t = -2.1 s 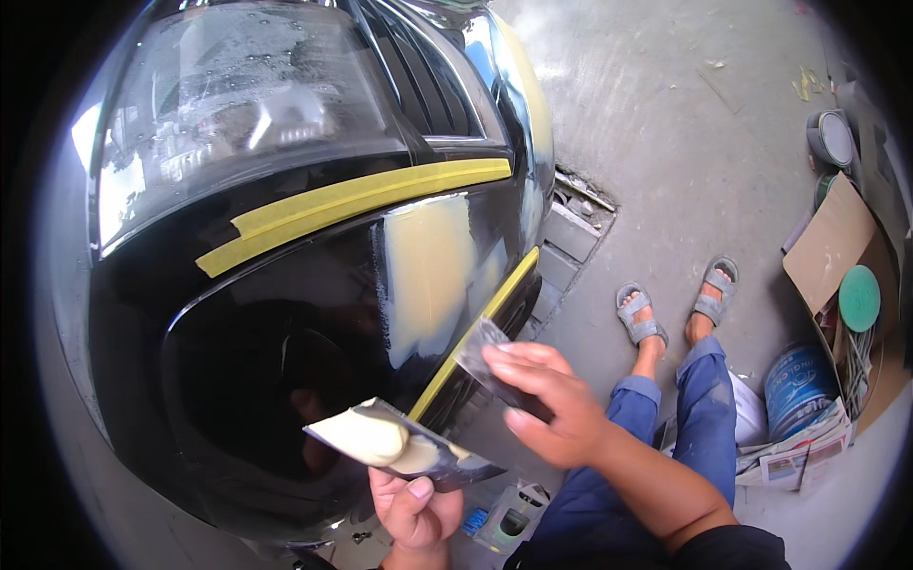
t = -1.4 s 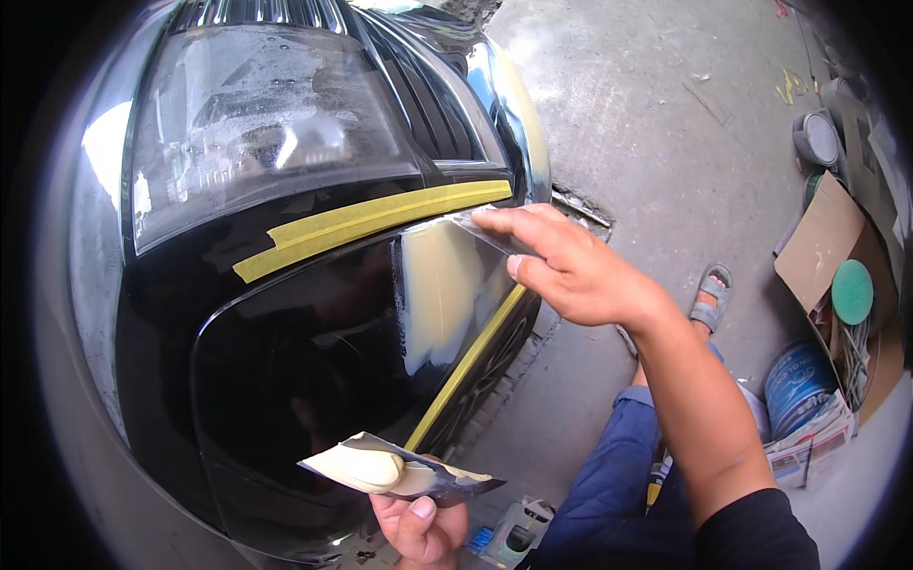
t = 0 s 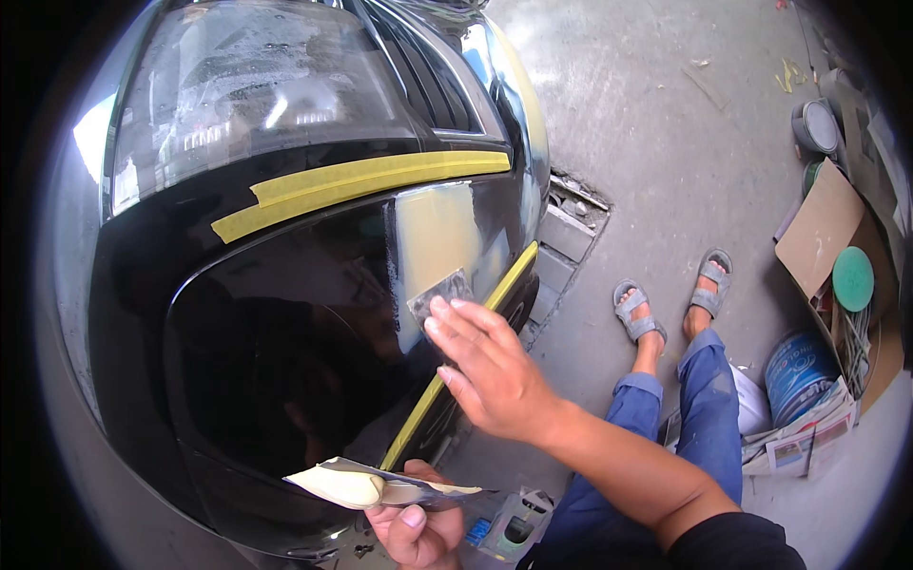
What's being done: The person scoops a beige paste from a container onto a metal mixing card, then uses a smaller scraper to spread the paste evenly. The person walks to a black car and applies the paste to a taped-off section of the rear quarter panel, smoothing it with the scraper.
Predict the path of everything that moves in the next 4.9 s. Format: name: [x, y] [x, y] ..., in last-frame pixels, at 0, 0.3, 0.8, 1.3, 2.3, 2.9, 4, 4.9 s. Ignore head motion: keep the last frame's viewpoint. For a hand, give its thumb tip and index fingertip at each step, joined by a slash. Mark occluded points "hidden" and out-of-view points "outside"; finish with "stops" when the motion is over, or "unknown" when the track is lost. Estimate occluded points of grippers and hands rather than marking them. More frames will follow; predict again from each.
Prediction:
large metal mixing card with beige paste: [379, 486] [378, 482] [386, 482] [389, 480] [384, 495] [393, 496] [416, 468] [498, 384]
small metal scraper: [448, 308] [465, 343] [495, 200] [476, 302] [446, 348] [464, 263] [501, 347] [651, 376]
left hand: [418, 510]/[356, 456] [418, 508]/[350, 453] [426, 508]/[358, 451] [429, 506]/[364, 450] [422, 524]/[379, 479] [436, 523]/[375, 472] [439, 501]/[398, 447] [549, 429]/[466, 387]
right hand: [451, 372]/[433, 323] [478, 391]/[464, 339] [520, 230]/[492, 184] [487, 352]/[471, 301] [459, 398]/[433, 360] [480, 314]/[462, 262] [523, 392]/[499, 344] [678, 381]/[677, 306]

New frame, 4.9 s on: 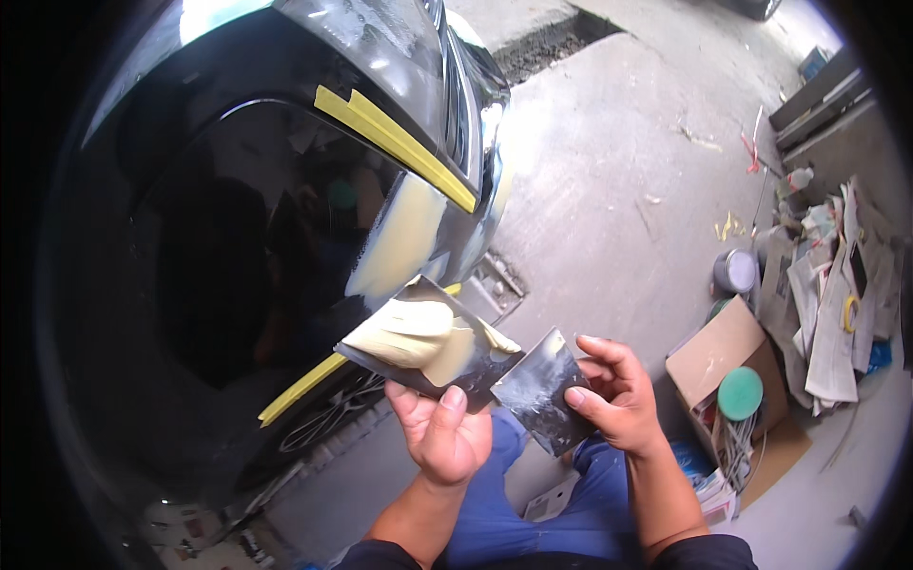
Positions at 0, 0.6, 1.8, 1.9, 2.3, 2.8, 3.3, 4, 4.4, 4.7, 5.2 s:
large metal mixing card with beige paste: [429, 343] [543, 301] [459, 354] [433, 359] [409, 380] [410, 383] [411, 386] [412, 393] [412, 392] [411, 394] [434, 380]
small metal scraper: [551, 392] [567, 336] [500, 339] [510, 327] [470, 272] [402, 280] [392, 278] [423, 268] [451, 257] [461, 252] [501, 376]
left hand: [459, 402]/[400, 337] [502, 351]/[511, 320] [464, 380]/[449, 350] [449, 391]/[428, 370] [422, 403]/[397, 383] unknown
right hand: [574, 399]/[583, 339] [579, 313]/[578, 236] [525, 361]/[497, 363] [531, 342]/[503, 342] [492, 292]/[457, 299] [435, 303]/[395, 308] [424, 303]/[389, 306] [448, 292]/[413, 295] [467, 278]/[440, 281] [475, 274]/[453, 276] [513, 392]/[479, 376]

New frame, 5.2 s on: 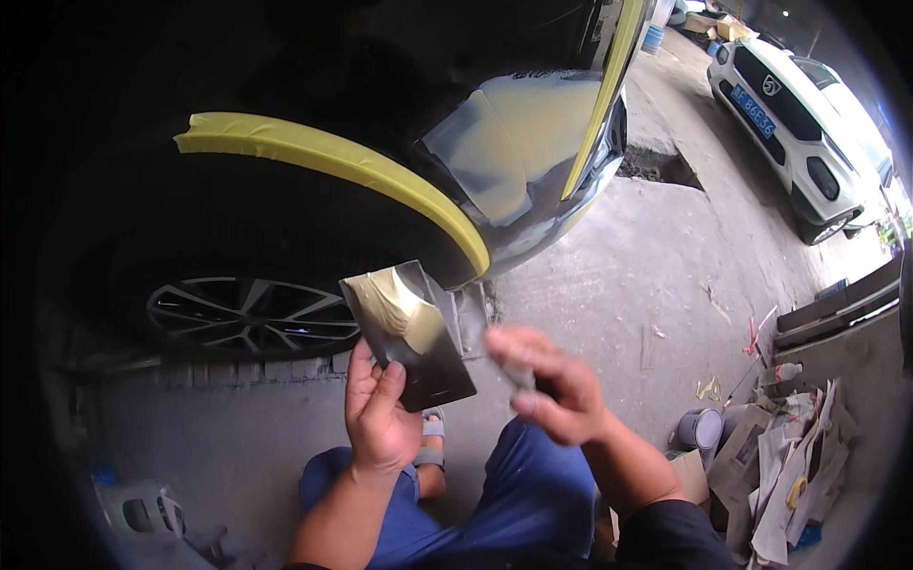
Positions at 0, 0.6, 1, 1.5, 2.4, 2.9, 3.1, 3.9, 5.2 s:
large metal mixing card with beige paste: [409, 333] [400, 314] [412, 317] [376, 312] [369, 318] [369, 316] [376, 314] [370, 313] [366, 318]
small metal scraper: [521, 370] [493, 333] [472, 318] [546, 211] [542, 212] [558, 209] [554, 207] [555, 200] [572, 224]
left hand: [397, 367]/[388, 319] [395, 359]/[382, 316] [407, 359]/[390, 310] [386, 373]/[360, 319] [378, 378]/[351, 323] [373, 371]/[351, 324] [375, 374]/[350, 330] stops
right hand: [513, 406]/[500, 350] [508, 379]/[476, 363] [485, 368]/[456, 349] [529, 262]/[513, 241] [535, 254]/[513, 237] [562, 250]/[545, 248] [564, 243]/[544, 242] [566, 238]/[547, 241] [572, 262]/[552, 253]

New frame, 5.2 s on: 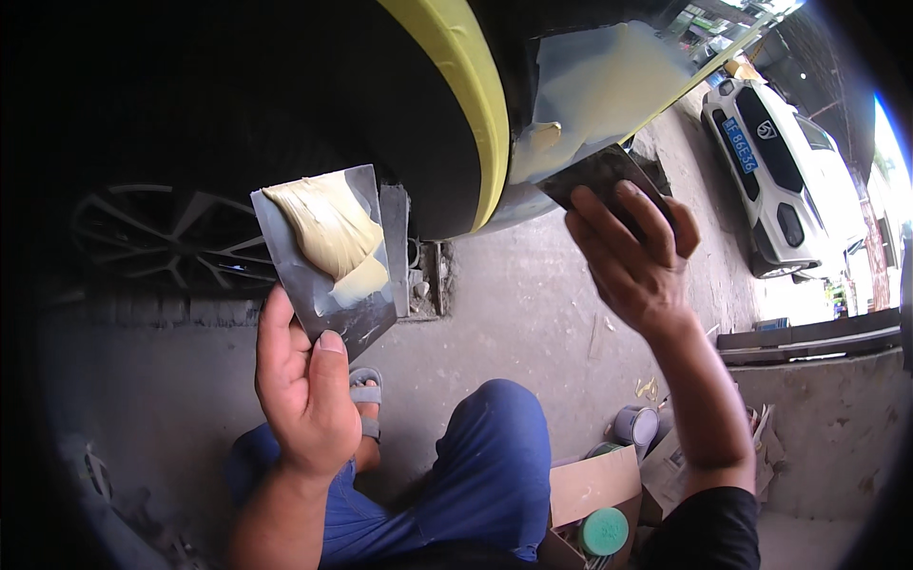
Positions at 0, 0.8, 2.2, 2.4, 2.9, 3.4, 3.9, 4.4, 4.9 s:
large metal mixing card with beige paste: [331, 259] [329, 259] [333, 264] [334, 262] [332, 263] [331, 263] [368, 283] [353, 273] [345, 278]
small metal scraper: [603, 195] [566, 196] [565, 204] [567, 157] [549, 198] [571, 155] [501, 283] [582, 125] [557, 182]
right hand: [589, 236]/[577, 221] [547, 232]/[538, 220] [540, 245]/[535, 230] [542, 215]/[535, 192] [527, 238]/[520, 220] [544, 211]/[535, 193] [510, 348]/[504, 313] [551, 200]/[543, 166] [537, 227]/[525, 200]

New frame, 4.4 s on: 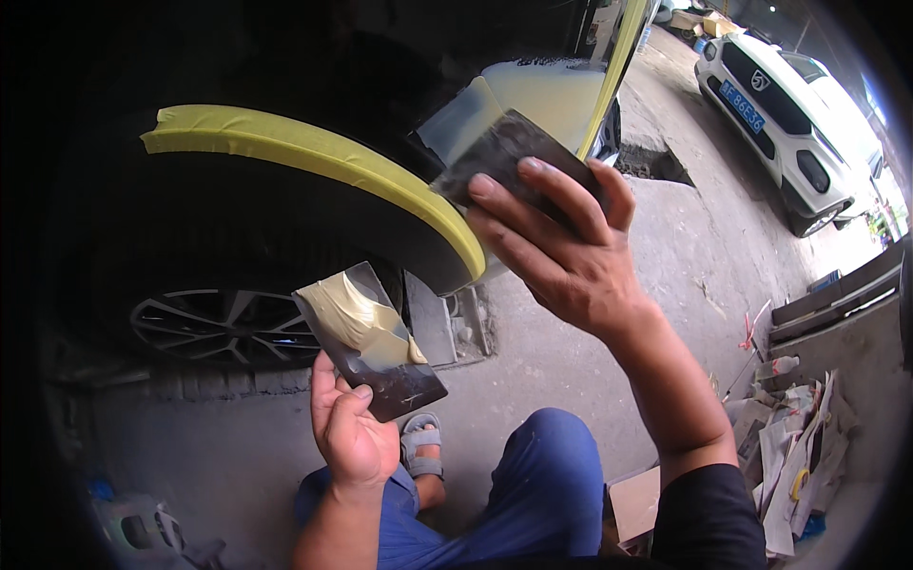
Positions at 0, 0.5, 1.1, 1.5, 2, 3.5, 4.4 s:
small metal scraper: [515, 174] [534, 221] [493, 318] [505, 108] [544, 215] [509, 120] [551, 244]
left hand: [361, 394]/[344, 329] [360, 397]/[343, 329] [366, 392]/[355, 321] [363, 389]/[353, 324] [362, 396]/[354, 329] [366, 389]/[358, 321] [371, 391]/[364, 323]
right hand: [511, 247]/[488, 224] [528, 266]/[507, 246] [516, 363]/[494, 338] [507, 193]/[474, 151] [539, 257]/[518, 233] [519, 193]/[480, 147] [542, 280]/[559, 230]

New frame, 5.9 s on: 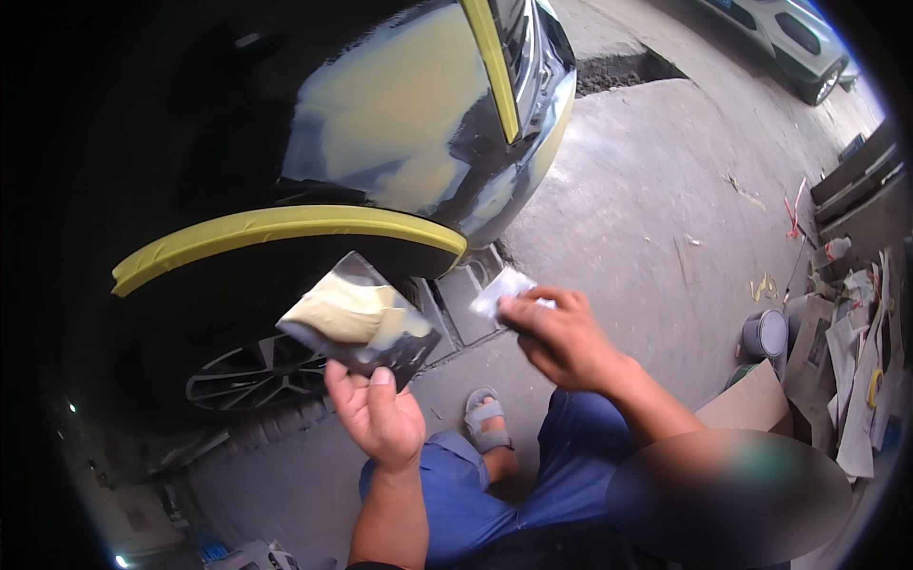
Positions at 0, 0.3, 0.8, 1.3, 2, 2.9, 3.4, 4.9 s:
large metal mixing card with beige paste: [358, 321] [371, 341] [378, 348] [382, 357] [391, 352] [395, 351] [398, 350] [414, 322]
small metal scraper: [509, 298] [510, 229] [510, 239] [509, 240] [509, 216] [518, 194] [526, 182] [502, 338]
left hand: [386, 376]/[346, 327] [386, 386]/[351, 338] [391, 389]/[357, 343] [397, 397]/[361, 352] [404, 394]/[370, 347] [408, 396]/[374, 345] [410, 393]/[377, 344] [418, 372]/[392, 314]
right hand: [534, 335]/[506, 311] [514, 262]/[497, 240] [505, 273]/[490, 254] [500, 274]/[486, 257] [508, 255]/[491, 232] [523, 237]/[503, 211] [529, 226]/[511, 197] [533, 377]/[506, 341]

